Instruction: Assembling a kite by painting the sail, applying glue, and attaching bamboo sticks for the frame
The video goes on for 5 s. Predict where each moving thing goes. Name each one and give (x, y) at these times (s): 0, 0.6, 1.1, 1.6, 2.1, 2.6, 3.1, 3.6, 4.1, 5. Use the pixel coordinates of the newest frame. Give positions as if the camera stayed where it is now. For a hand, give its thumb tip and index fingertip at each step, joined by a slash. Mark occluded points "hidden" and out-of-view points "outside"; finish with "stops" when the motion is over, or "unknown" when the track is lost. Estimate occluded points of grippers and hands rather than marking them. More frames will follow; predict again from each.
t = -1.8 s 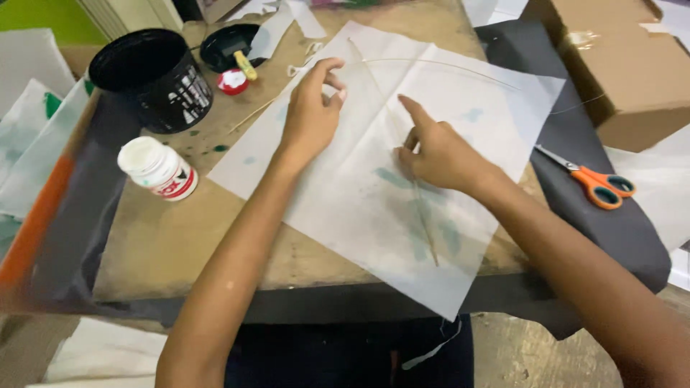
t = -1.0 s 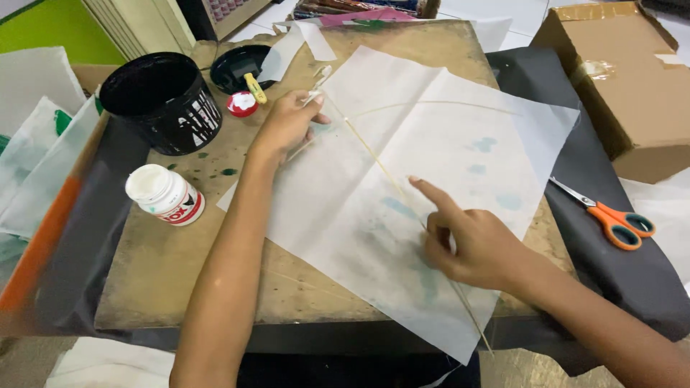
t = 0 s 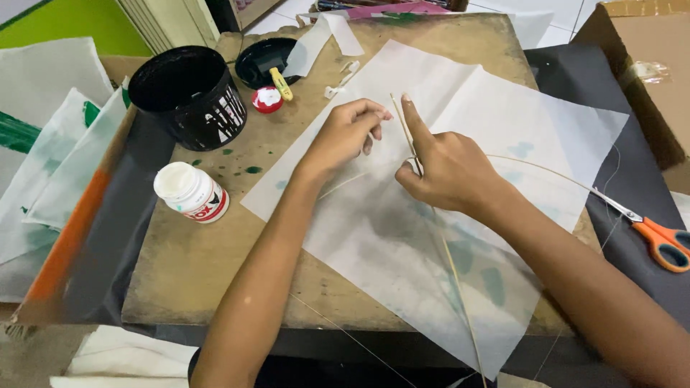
bamboo kite frame with string: (434, 213) (422, 229) (422, 230) (421, 228) (425, 228) (422, 226) (422, 227) (429, 199) (411, 184) (443, 176)
left hand: (379, 114)/(389, 115) (381, 109)/(389, 111) (380, 115)/(383, 116) (383, 114)/(387, 115) (379, 116)/(383, 116) (379, 114)/(383, 122) (378, 113)/(381, 122) (382, 102)/(377, 84) (390, 117)/(387, 125) (409, 115)/(406, 113)
right hand: (409, 174)/(405, 104) (407, 194)/(393, 127) (407, 195)/(392, 131) (392, 193)/(395, 123) (404, 201)/(393, 164) (420, 226)/(398, 172) (428, 229)/(396, 186) (446, 144)/(416, 107) (438, 141)/(410, 122) (493, 120)/(451, 76)

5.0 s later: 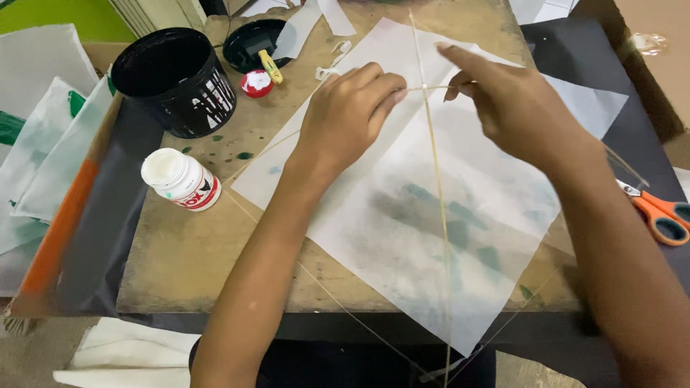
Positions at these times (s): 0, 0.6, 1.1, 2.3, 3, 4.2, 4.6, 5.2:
bamboo kite frame with string: (436, 156) (404, 168) (408, 163) (412, 153) (421, 159) (416, 171) (413, 171) (415, 177)
white paper kite sail: (425, 165) (425, 165) (425, 165) (425, 165) (437, 173) (414, 163) stops
left hand: (398, 93)/(396, 92) (370, 98)/(370, 103) (368, 93)/(369, 101) (368, 85)/(367, 95) (378, 88)/(379, 96) (377, 99)/(378, 109) (384, 108)/(383, 111) (386, 110)/(383, 116)
right hand: (485, 96)/(441, 51) (461, 134)/(395, 131) (456, 107)/(454, 54) (478, 207)/(455, 170) (325, 160)/(318, 128) (474, 141)/(444, 107) (450, 149)/(410, 113) (447, 147)/(416, 126)

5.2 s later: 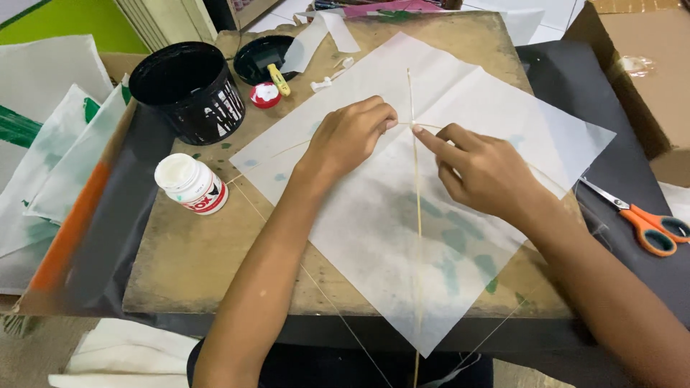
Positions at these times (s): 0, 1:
right hand: (448, 158)/(419, 137) (445, 169)/(416, 152)

